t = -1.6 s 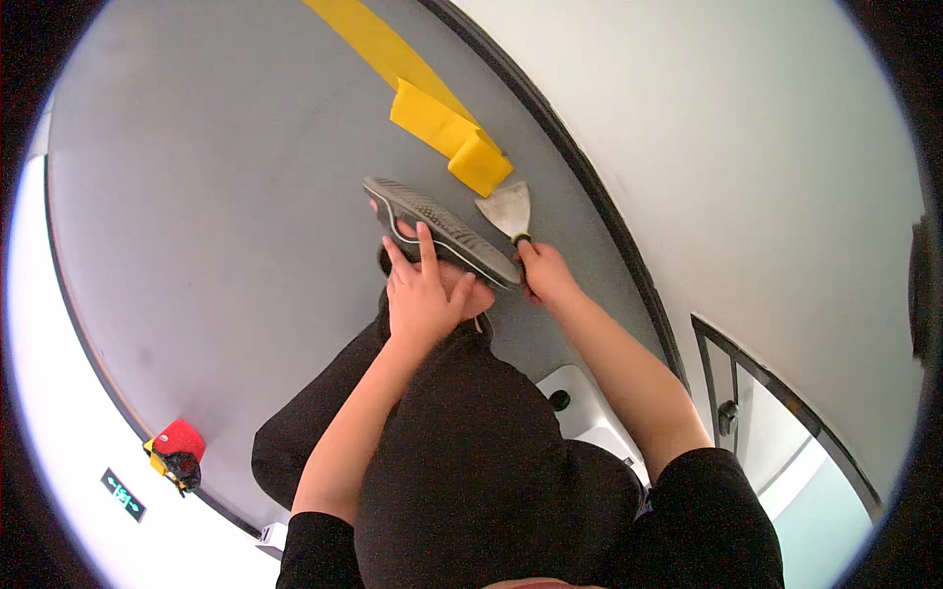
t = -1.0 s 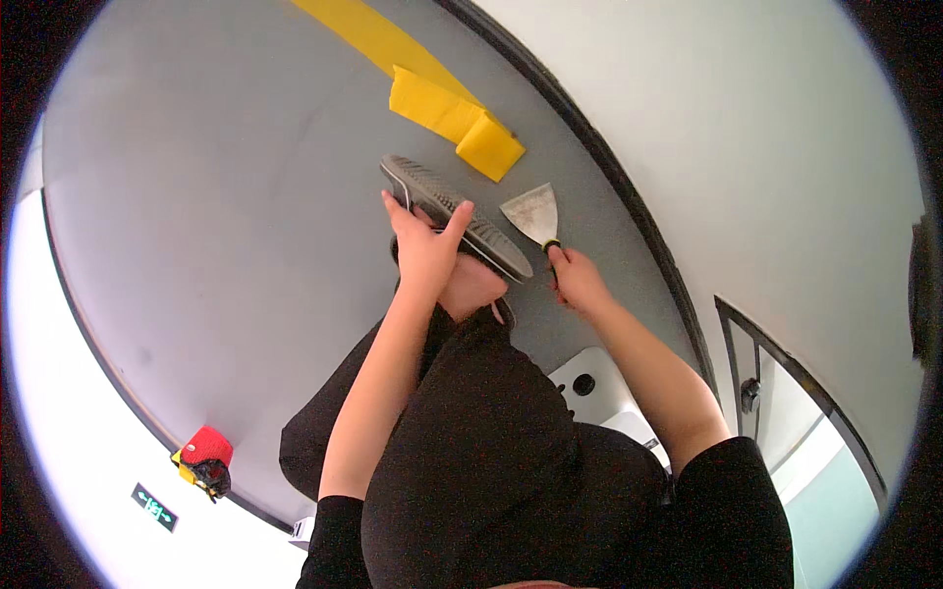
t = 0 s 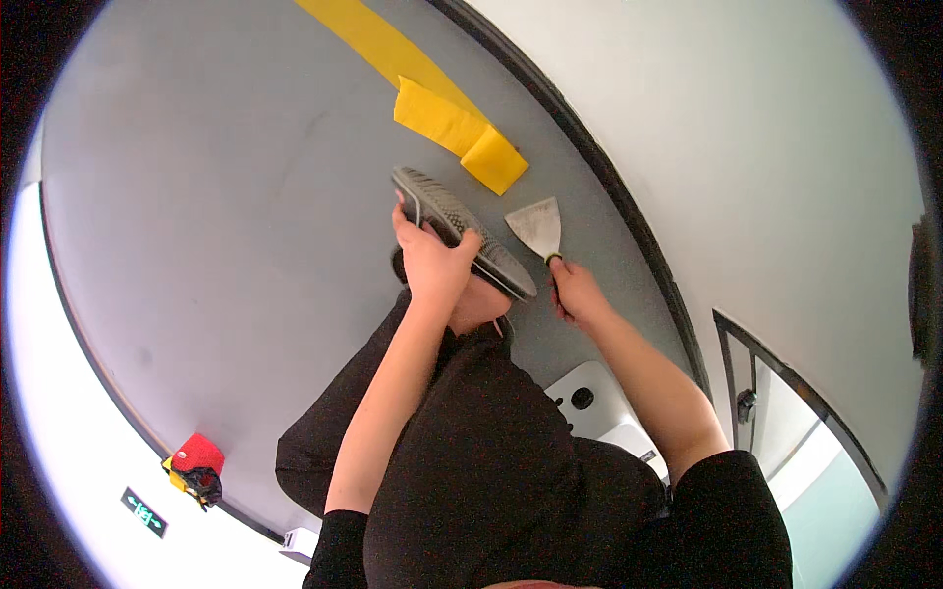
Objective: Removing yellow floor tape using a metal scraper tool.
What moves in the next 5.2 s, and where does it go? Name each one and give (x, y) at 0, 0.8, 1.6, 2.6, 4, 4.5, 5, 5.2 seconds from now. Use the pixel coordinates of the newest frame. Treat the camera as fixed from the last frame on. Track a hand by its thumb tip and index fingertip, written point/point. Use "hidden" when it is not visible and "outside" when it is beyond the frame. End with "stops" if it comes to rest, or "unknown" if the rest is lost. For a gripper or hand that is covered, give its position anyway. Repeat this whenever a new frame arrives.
metal scraper with black handle: (542, 239) (544, 235) (535, 236) (522, 209) (530, 217) (528, 225) (522, 224) (507, 205)
right hand: (551, 258)/(551, 281) (552, 253)/(554, 277) (544, 255)/(546, 277) (535, 228)/(536, 254) (540, 236)/(542, 260) (537, 244)/(540, 268) (533, 243)/(538, 264) (517, 223)/(519, 248)

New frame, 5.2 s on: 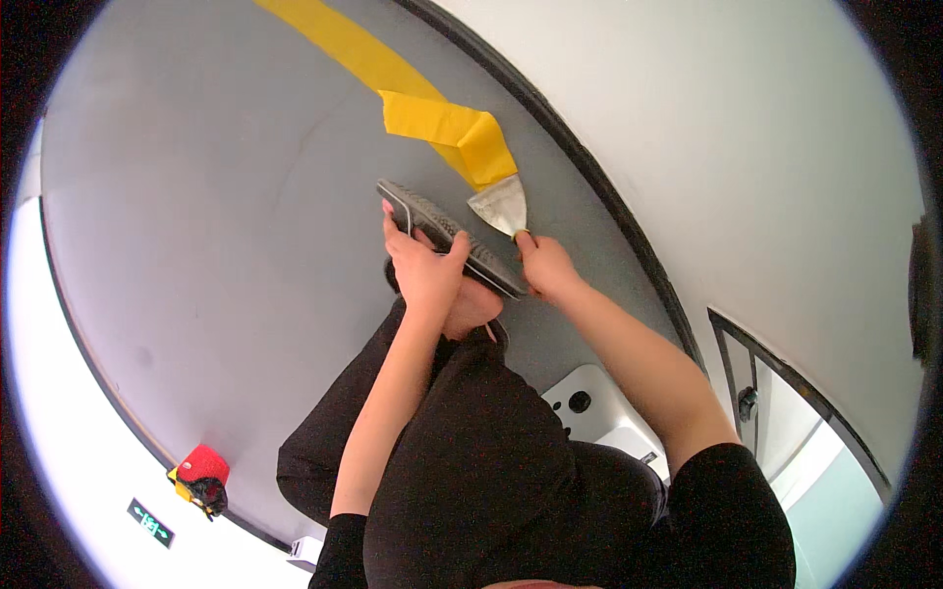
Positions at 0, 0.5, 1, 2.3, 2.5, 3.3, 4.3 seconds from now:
metal scraper with black handle: (507, 215) (523, 219) (517, 224) (517, 210) (518, 210) (523, 226) hidden
left hand: (461, 236)/(386, 211) (463, 233)/(387, 210) (464, 233)/(387, 209) (461, 234)/(385, 208) (462, 232)/(386, 207) (465, 241)/(390, 215) (430, 474)/(424, 460)
right hand: (518, 233)/(520, 257) (536, 238)/(539, 262) (528, 243)/(532, 266) (530, 231)/(540, 256) (532, 228)/(542, 252) (534, 247)/(533, 262) (567, 291)/(581, 294)

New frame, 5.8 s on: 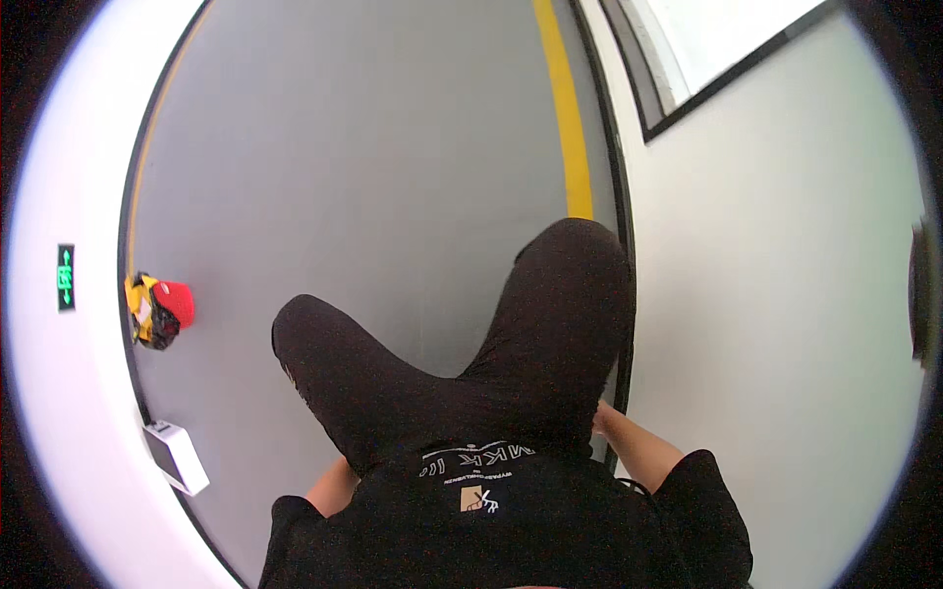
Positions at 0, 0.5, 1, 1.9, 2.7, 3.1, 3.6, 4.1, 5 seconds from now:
metal scraper with black handle: hidden (562, 414) (563, 372) (554, 357) (559, 359) (557, 355) (560, 339) (557, 336) (563, 352)
yellow floor tape strip: (579, 199) (579, 199) (579, 199) (579, 199) (579, 199) (579, 199) (573, 275) stops
left hand: (374, 402)/(377, 403) (356, 369)/(355, 369) (341, 344)/(344, 345) (397, 266)/(363, 260) (410, 269)/(371, 262) stops
right hand: (574, 397)/(571, 404) (557, 418)/(559, 418) (556, 390)/(556, 398) (554, 372)/(547, 384) (557, 370)/(551, 388) (555, 365)/(545, 385) (561, 350)/(551, 367) (558, 347)/(547, 367) (564, 362)/(559, 375)

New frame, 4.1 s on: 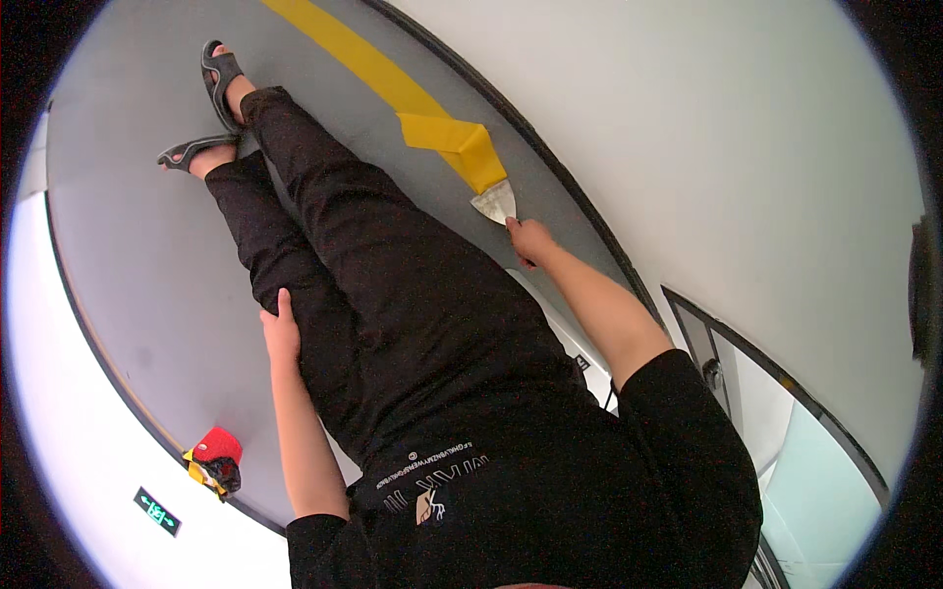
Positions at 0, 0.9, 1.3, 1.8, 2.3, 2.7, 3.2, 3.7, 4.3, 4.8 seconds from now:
metal scraper with black handle: (500, 208) (519, 218) (525, 221) (508, 209) (508, 202) (506, 205) (519, 213) (517, 214) (517, 209) (511, 221)
yellow floor tape strip: (455, 138) (467, 138) (467, 138) (458, 139) (457, 140) (456, 140) (463, 139) (463, 139) (475, 135) (455, 133)
left hand: (283, 289)/(266, 303) (288, 285)/(270, 300) (289, 283)/(269, 294) (283, 291)/(265, 299) (284, 290)/(268, 303) (285, 290)/(268, 304) (287, 286)/(268, 295) (286, 287)/(267, 299) (296, 276)/(278, 286) (288, 287)/(269, 297)
right hand: (507, 219)/(516, 245) (525, 229)/(535, 243) (531, 231)/(541, 244) (519, 220)/(528, 233) (518, 211)/(526, 233) (514, 214)/(524, 237) (527, 222)/(539, 235) (523, 226)/(534, 237) (522, 222)/(536, 232) (516, 231)/(526, 247)

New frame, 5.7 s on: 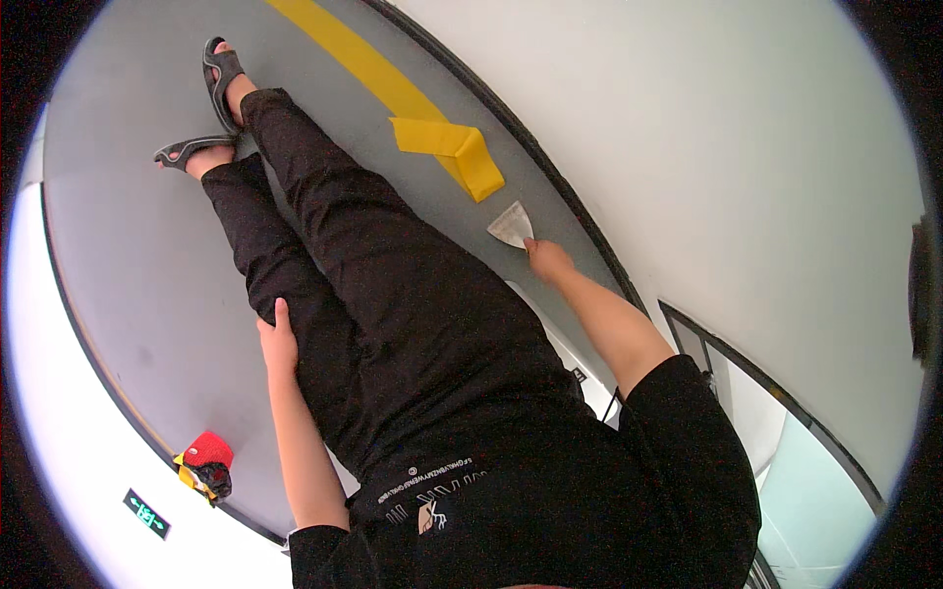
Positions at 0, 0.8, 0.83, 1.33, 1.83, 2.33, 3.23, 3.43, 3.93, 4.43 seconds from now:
metal scraper with black handle: (517, 230) (515, 229) (508, 226) (498, 212) (501, 211) (514, 220) (512, 228) (501, 205) (507, 217) (509, 227)
right hand: (524, 234)/(533, 252) (514, 235)/(524, 249) (515, 235)/(523, 253) (507, 217)/(516, 244) (511, 218)/(521, 238) (522, 228)/(531, 244) (517, 240)/(529, 256) (511, 213)/(516, 234) (512, 227)/(523, 238) (513, 236)/(523, 249)

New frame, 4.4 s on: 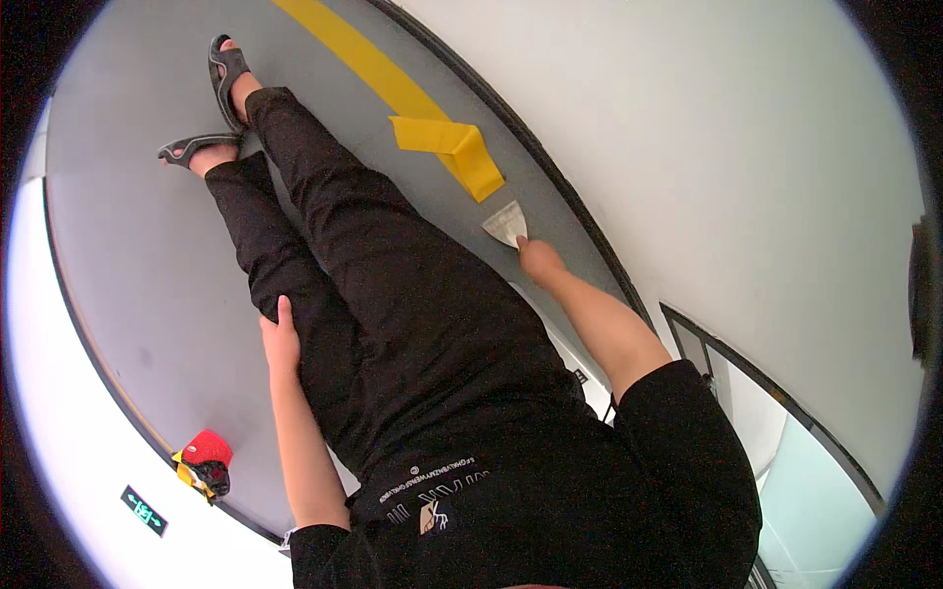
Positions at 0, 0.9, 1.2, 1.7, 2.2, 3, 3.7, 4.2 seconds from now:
metal scraper with black handle: (511, 228) (499, 218) (507, 230) (497, 218) (495, 208) (492, 214) (509, 229) (503, 215)
right hand: (515, 238)/(525, 250) (505, 226)/(513, 243) (513, 238)/(519, 258) (505, 225)/(508, 253) (505, 215)/(508, 247) (497, 218)/(508, 239) (511, 234)/(524, 247) (509, 219)/(519, 238)

